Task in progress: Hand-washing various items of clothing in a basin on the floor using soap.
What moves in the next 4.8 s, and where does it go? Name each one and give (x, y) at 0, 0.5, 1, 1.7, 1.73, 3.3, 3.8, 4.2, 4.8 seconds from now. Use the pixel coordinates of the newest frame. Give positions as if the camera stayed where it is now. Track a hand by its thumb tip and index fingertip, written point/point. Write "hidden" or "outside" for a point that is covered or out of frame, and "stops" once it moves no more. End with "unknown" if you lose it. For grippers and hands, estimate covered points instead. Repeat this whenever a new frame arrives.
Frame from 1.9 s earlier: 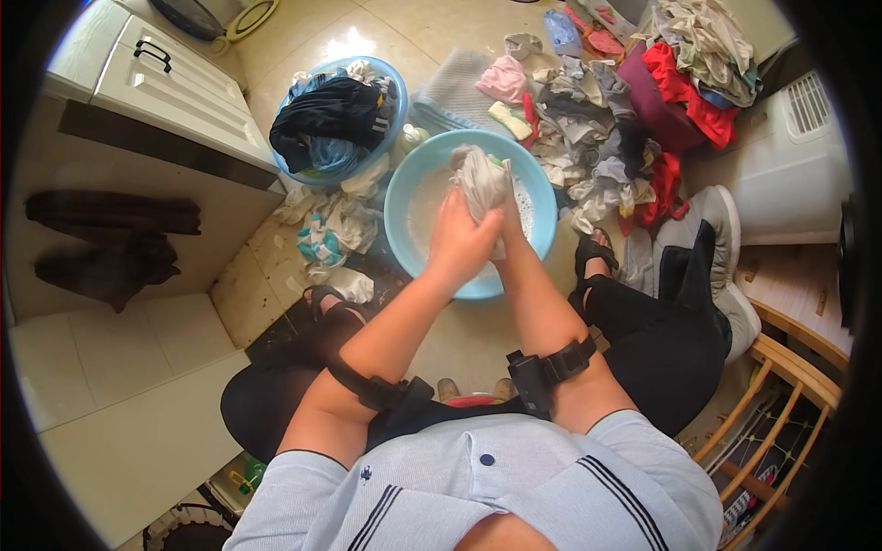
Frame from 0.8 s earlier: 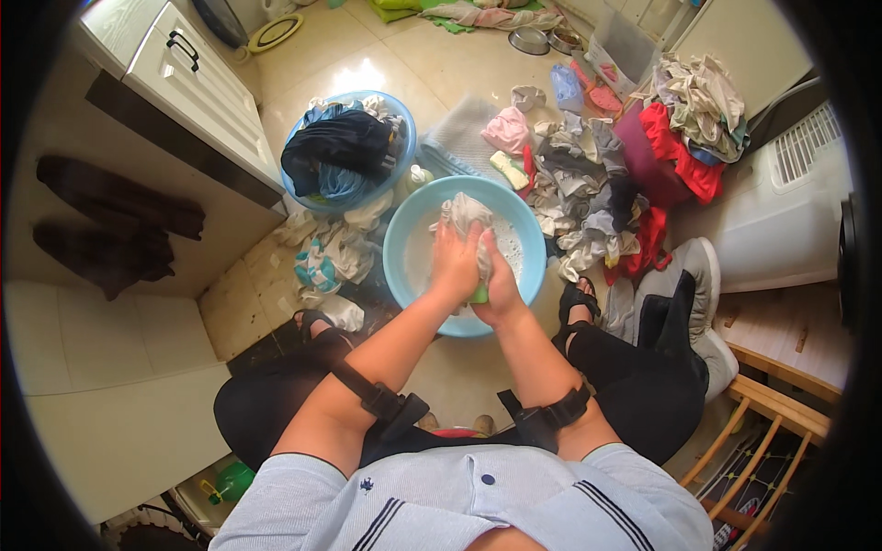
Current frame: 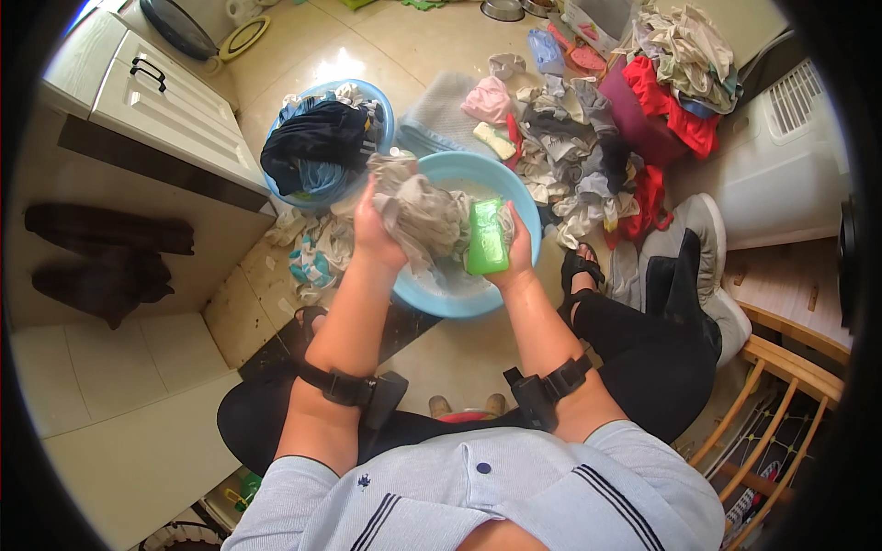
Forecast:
light grey garment: (422, 214) (473, 213) (434, 215) (484, 220) (481, 221) (442, 242) (442, 240) (463, 244) (451, 234)
green soap bar: (487, 237) (486, 270) (452, 260) (446, 217) (441, 213) (451, 250) (462, 248) (471, 246) (402, 197)
left hand: (378, 174)/(413, 162) (489, 232)/(470, 201) (426, 189)/(435, 185) (459, 216)/(458, 198) (455, 213)/(454, 195) (460, 273)/(468, 240) (461, 265)/(466, 235) (457, 284)/(469, 247) (404, 205)/(416, 200)
right hand: (512, 201)/(483, 198) (501, 199)/(461, 195) (468, 220)/(438, 215) (510, 197)/(494, 179) (509, 196)/(489, 180) (446, 198)/(434, 199) (454, 205)/(443, 186) (467, 207)/(453, 197) (409, 250)/(409, 209)

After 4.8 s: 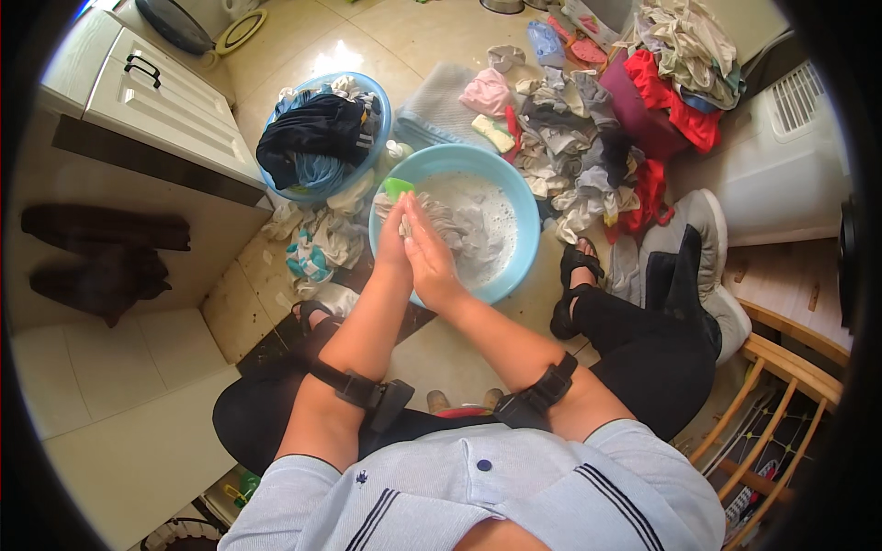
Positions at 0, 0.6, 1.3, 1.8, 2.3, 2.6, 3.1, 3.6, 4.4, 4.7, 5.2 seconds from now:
light grey garment: (448, 227) (436, 216) (449, 211) (463, 206) (456, 206) (453, 203) (493, 222) (479, 210) (481, 215) (461, 214) (464, 212)
green soap bar: (398, 190) (391, 203) (396, 175) (466, 181) (474, 183) (463, 222) (466, 220) (469, 218) (504, 230) (495, 228) (482, 213)
left hand: (401, 198)/(413, 193) (405, 205)/(406, 200) (418, 186)/(412, 167) (476, 215)/(459, 185) (483, 226)/(475, 199) (461, 204)/(458, 186) (506, 250)/(508, 218) (472, 175)/(458, 170) (464, 215)/(462, 199) (407, 193)/(408, 182) (506, 230)/(480, 192)
right hand: (406, 244)/(405, 202) (480, 211)/(458, 191) (460, 200)/(441, 174) (482, 181)/(459, 162) (493, 188)/(456, 183) (481, 196)/(445, 188) (500, 186)/(462, 181) (490, 192)/(449, 183) (489, 205)/(474, 203) (472, 206)/(466, 192) (484, 205)/(468, 197)

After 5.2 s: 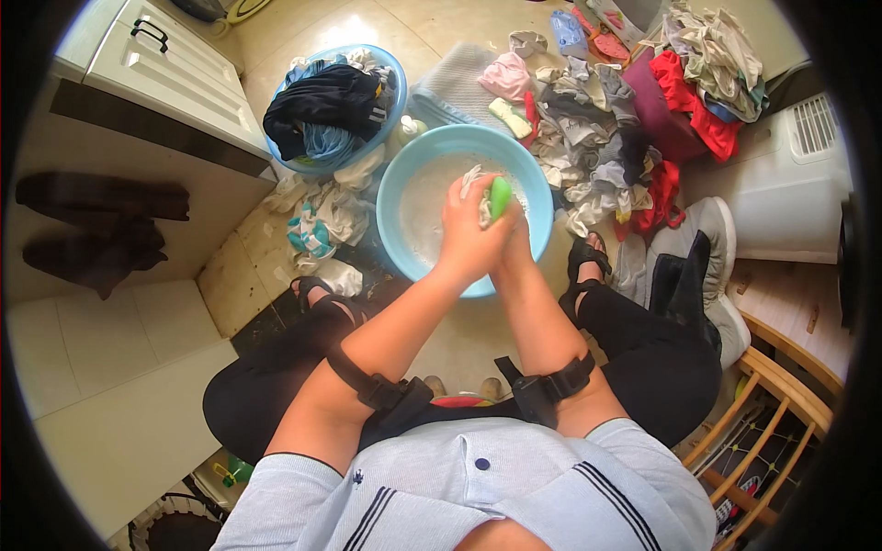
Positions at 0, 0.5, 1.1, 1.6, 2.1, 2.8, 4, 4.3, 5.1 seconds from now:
light grey garment: (478, 196) (495, 203) (489, 213) (487, 205) (501, 199) (497, 197) (509, 162) (515, 168) (520, 162)
green soap bar: (499, 198) (452, 197) (330, 197) (321, 217) stops
left hand: (521, 217)/(497, 176) (455, 162)/(468, 159) (345, 190)/(341, 196) (424, 202)/(407, 167) (532, 219)/(519, 226) (470, 222)/(458, 200) (515, 120)/(522, 92) (520, 146)/(526, 116) (486, 211)/(486, 195)
right hand: (499, 190)/(483, 181) (503, 180)/(482, 165) (515, 185)/(495, 180) (518, 179)/(493, 169) (525, 193)/(507, 193) (526, 158)/(501, 160) (531, 155)/(504, 147) (543, 163)/(516, 152) (546, 140)/(525, 131)

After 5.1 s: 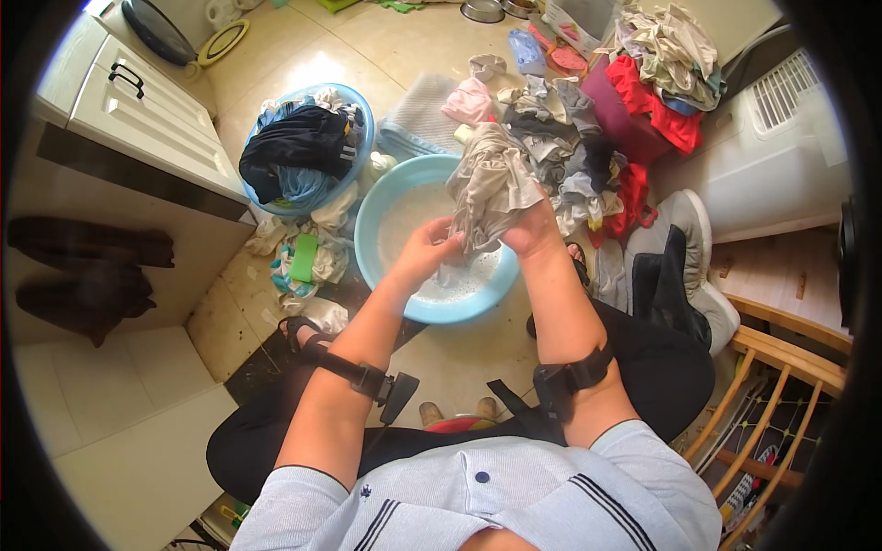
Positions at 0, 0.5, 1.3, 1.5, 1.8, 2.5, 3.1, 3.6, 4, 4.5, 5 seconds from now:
light grey garment: (489, 186) (466, 186) (476, 213) (463, 218) (470, 210) (471, 228) (456, 217) (457, 213) (460, 221) (457, 220) (448, 245)
left hand: (461, 237)/(460, 222) (468, 191)/(473, 180) (482, 262)/(469, 252) (456, 207)/(446, 189) (457, 222)/(452, 198) (478, 259)/(471, 231) (443, 209)/(438, 200) (464, 239)/(456, 218) (467, 246)/(455, 220) (462, 232)/(452, 214) (428, 201)/(444, 210)
right hand: (512, 162)/(490, 156) (469, 186)/(463, 168) (473, 198)/(455, 192) (449, 223)/(429, 213) (469, 215)/(438, 202) (463, 215)/(443, 203) (449, 221)/(426, 212) (458, 220)/(437, 206) (466, 215)/(435, 209) (466, 224)/(444, 214) (482, 205)/(446, 210)

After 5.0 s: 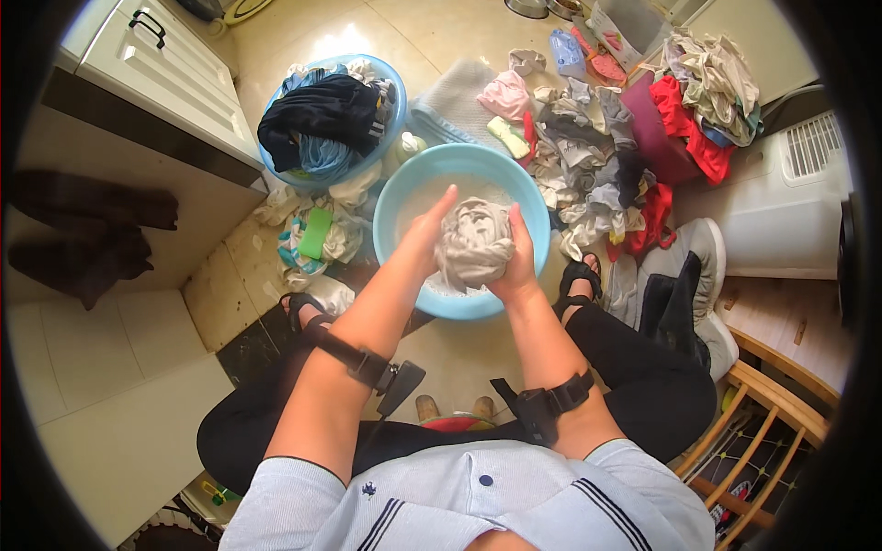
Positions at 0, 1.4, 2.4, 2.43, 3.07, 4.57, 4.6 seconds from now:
light grey garment: (474, 241) (483, 216) (472, 228) (475, 230) (497, 226) (482, 238) (482, 238)
left hand: (459, 192)/(473, 203) (484, 224)/(481, 201) (442, 198)/(459, 190) (452, 209)/(463, 198) (495, 232)/(497, 201) (474, 199)/(490, 195) (479, 204)/(492, 199)
right hand: (516, 204)/(479, 204) (485, 213)/(461, 210) (480, 220)/(482, 195) (485, 218)/(482, 195) (509, 182)/(486, 185) (487, 224)/(473, 213) (483, 228)/(471, 217)

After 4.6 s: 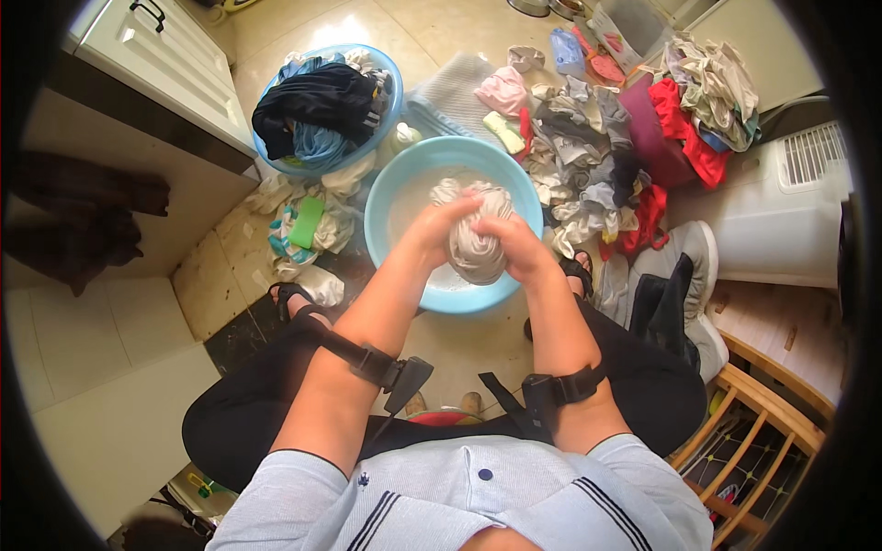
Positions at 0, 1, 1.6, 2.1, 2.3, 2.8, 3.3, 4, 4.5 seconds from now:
light grey garment: (475, 231) (496, 208) (493, 227) (476, 224) (482, 228) (491, 227) (515, 224) (499, 226) (475, 225)
left hand: (475, 196)/(488, 192) (483, 192)/(485, 164) (493, 251)/(500, 222) (464, 204)/(463, 186) (503, 234)/(487, 234) (466, 201)/(471, 179) (501, 243)/(506, 223) (484, 197)/(489, 173) (445, 196)/(460, 181)
right hand: (477, 221)/(465, 210) (490, 208)/(462, 194) (509, 209)/(487, 192) (505, 199)/(479, 197) (500, 203)/(471, 202) (485, 210)/(460, 194) (512, 208)/(483, 189) (491, 209)/(468, 193) (514, 198)/(496, 189)

